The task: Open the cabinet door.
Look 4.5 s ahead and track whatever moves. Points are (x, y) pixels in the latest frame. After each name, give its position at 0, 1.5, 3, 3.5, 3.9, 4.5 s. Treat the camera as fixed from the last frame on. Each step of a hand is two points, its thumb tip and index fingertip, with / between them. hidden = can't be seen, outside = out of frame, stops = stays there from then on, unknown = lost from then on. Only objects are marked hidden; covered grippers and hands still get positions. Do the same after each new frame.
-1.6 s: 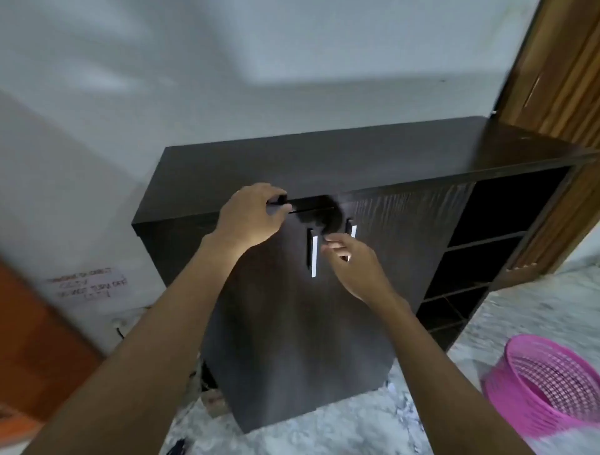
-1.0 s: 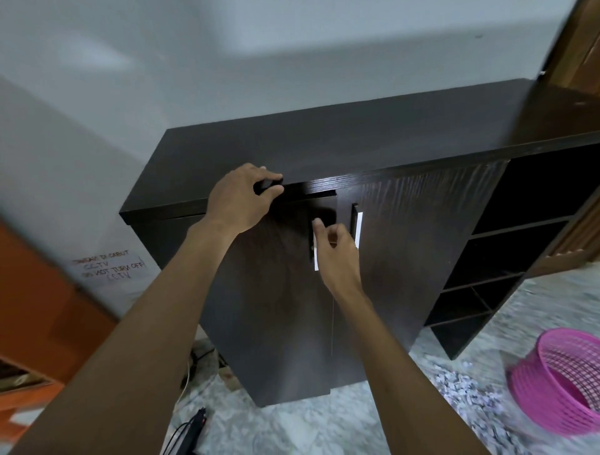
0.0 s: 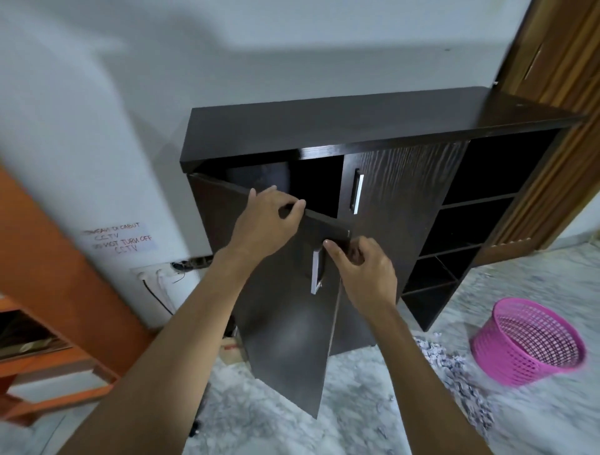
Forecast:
dark cabinet door (left-hinged): (277, 300) (253, 388) stops
dark cabinet door (right-hinged): (389, 235) (389, 235) (398, 248) (418, 270) (452, 285) (469, 282)
left hand: (300, 200)/(302, 203) (305, 178)/(295, 159) (345, 142)/(336, 146) (428, 175)/(437, 152) (529, 207)/(541, 198) (588, 197)/(583, 187)
right hand: (329, 242)/(346, 261) (345, 209)/(351, 198) (372, 195)/(402, 184) (433, 223)/(451, 207) (532, 247)/(566, 226) (595, 238)/outside

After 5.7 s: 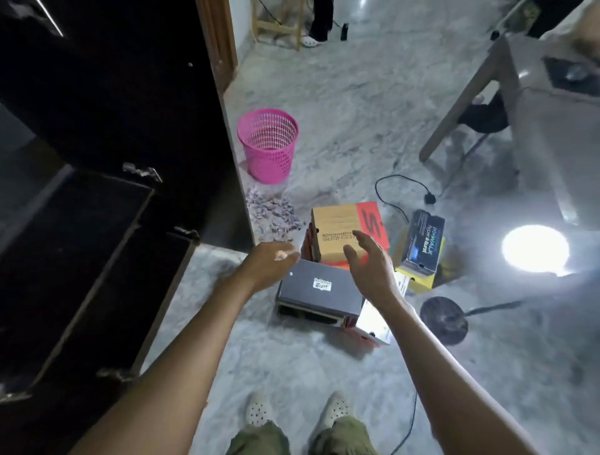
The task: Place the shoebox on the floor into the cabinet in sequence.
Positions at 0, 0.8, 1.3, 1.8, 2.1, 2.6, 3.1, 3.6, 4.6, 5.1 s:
black Onitsuka Tiger shoebox: (321, 290) (323, 293) (315, 306) (233, 308) (199, 305) (163, 320) (149, 325) (119, 323) (120, 329) (120, 352)
left hand: (299, 255)/(297, 252) (311, 293)/(293, 269) (296, 304)/(282, 276) (219, 310)/(193, 299) (186, 310)/(159, 307) (156, 332)/(126, 341) (144, 336)/(136, 338) (109, 339)/(103, 338) (130, 317)/(119, 314) (209, 286)/(207, 279)
right hand: (345, 248)/(352, 232) (338, 291)/(357, 284) (340, 303)/(355, 297) (256, 285)/(268, 267) (219, 279)/(228, 262) (177, 296)/(178, 280) (162, 303)/(169, 284) (134, 300)/(139, 286) (149, 294)/(146, 285) (224, 273)/(225, 263)

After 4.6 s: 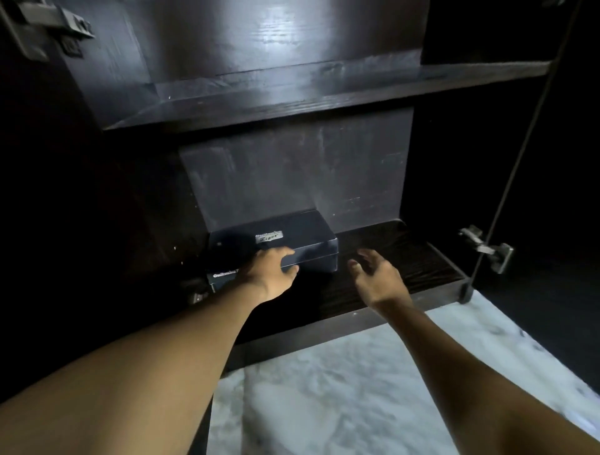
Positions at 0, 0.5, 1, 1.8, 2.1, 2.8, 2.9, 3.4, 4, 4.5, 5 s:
black Onitsuka Tiger shoebox: (272, 249) (268, 272) stops
tan shoebox with diamond logo: hidden hidden hidden hidden hidden (435, 236) (365, 214) (288, 232) (264, 227) (260, 220) (256, 227)
left hand: (298, 266)/(293, 250) (541, 337)/(537, 314) unknown
right hand: (350, 261)/(358, 251) outside unknown

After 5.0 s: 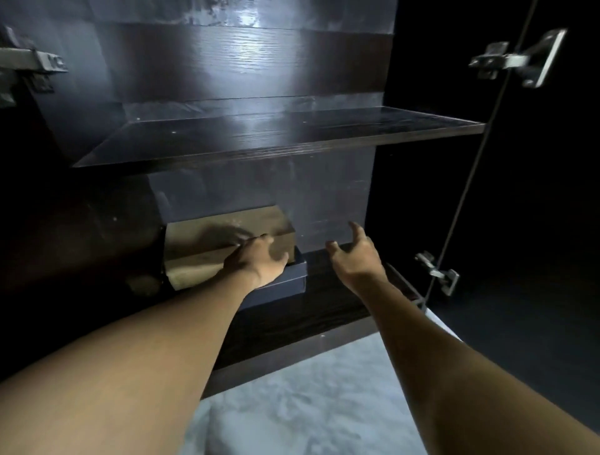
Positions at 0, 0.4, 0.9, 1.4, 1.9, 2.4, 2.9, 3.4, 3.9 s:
black Foamies shoebox: hidden hidden hidden hidden hidden hidden outside (388, 302) (281, 234)
left hand: (288, 252)/(274, 238) (464, 299)/(452, 294) outside outside outside outside outside/(463, 454) (345, 283)/(287, 239) (257, 235)/(204, 216)
right hand: (328, 240)/(350, 221) (501, 307)/(531, 275) outside unknown

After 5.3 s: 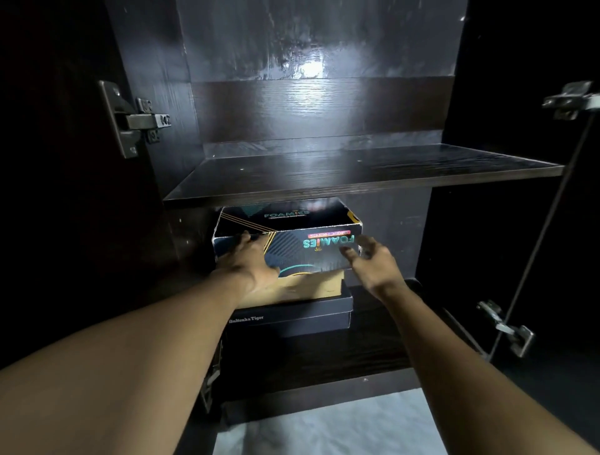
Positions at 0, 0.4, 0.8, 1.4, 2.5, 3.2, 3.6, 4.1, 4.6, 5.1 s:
black Foamies shoebox: (286, 236) (299, 243) stops
white Skechers Arch Fit shoebox: hidden hidden hidden hidden hidden hidden outside (497, 388) (449, 337) (443, 320)
left hand: (277, 266)/(269, 232) (355, 268)/(347, 247) outside unknown
right hand: (341, 248)/(353, 237) (391, 256)/(402, 245) outside unknown

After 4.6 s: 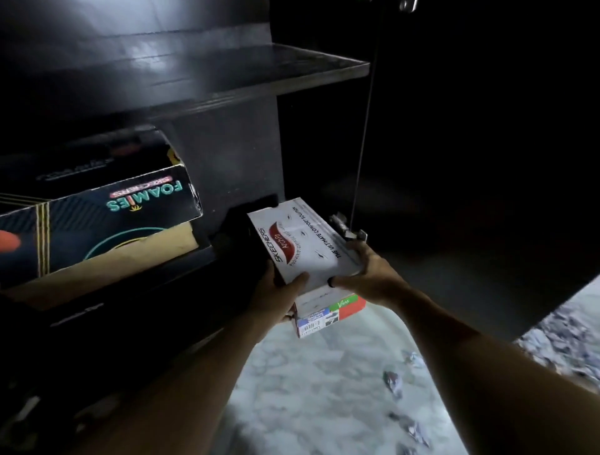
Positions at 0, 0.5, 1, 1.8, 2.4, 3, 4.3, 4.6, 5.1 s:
white Skechers Arch Fit shoebox: (305, 258) (303, 240) (293, 222) (313, 235) stops
left hand: (308, 277)/(290, 256) (307, 271)/(299, 250) (286, 242)/(275, 229) (350, 274)/(351, 270) outside unknown
right hand: (332, 283)/(341, 245) (335, 261)/(355, 252) (316, 246)/(326, 238) (386, 284)/(394, 261) unknown

